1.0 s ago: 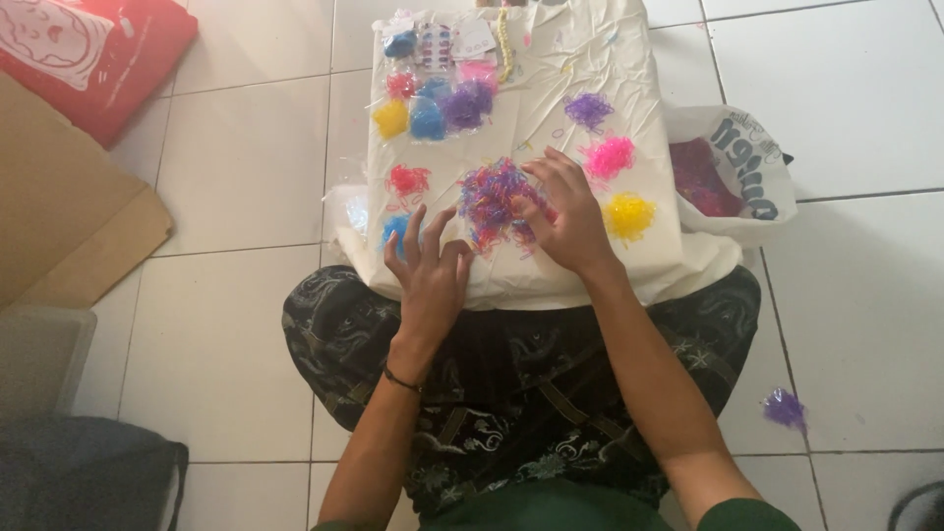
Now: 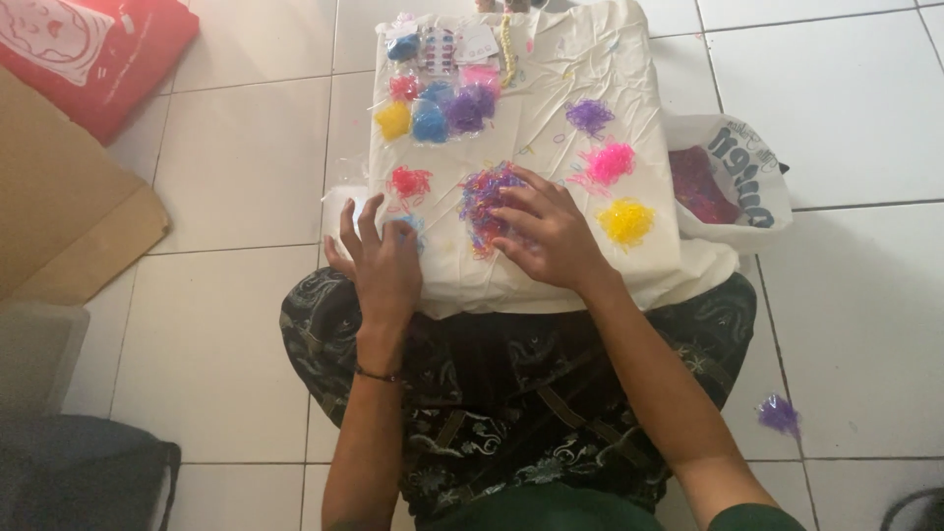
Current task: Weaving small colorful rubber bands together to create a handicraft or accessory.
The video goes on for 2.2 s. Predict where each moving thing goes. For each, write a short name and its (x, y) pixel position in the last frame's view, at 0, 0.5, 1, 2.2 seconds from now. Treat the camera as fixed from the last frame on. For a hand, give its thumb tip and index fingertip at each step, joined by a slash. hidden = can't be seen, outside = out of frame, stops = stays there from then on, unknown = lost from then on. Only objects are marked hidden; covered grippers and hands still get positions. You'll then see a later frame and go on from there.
left hand: (417, 232)/(410, 234) (452, 207)/(450, 207) (462, 203)/(459, 201) (437, 216)/(459, 202)

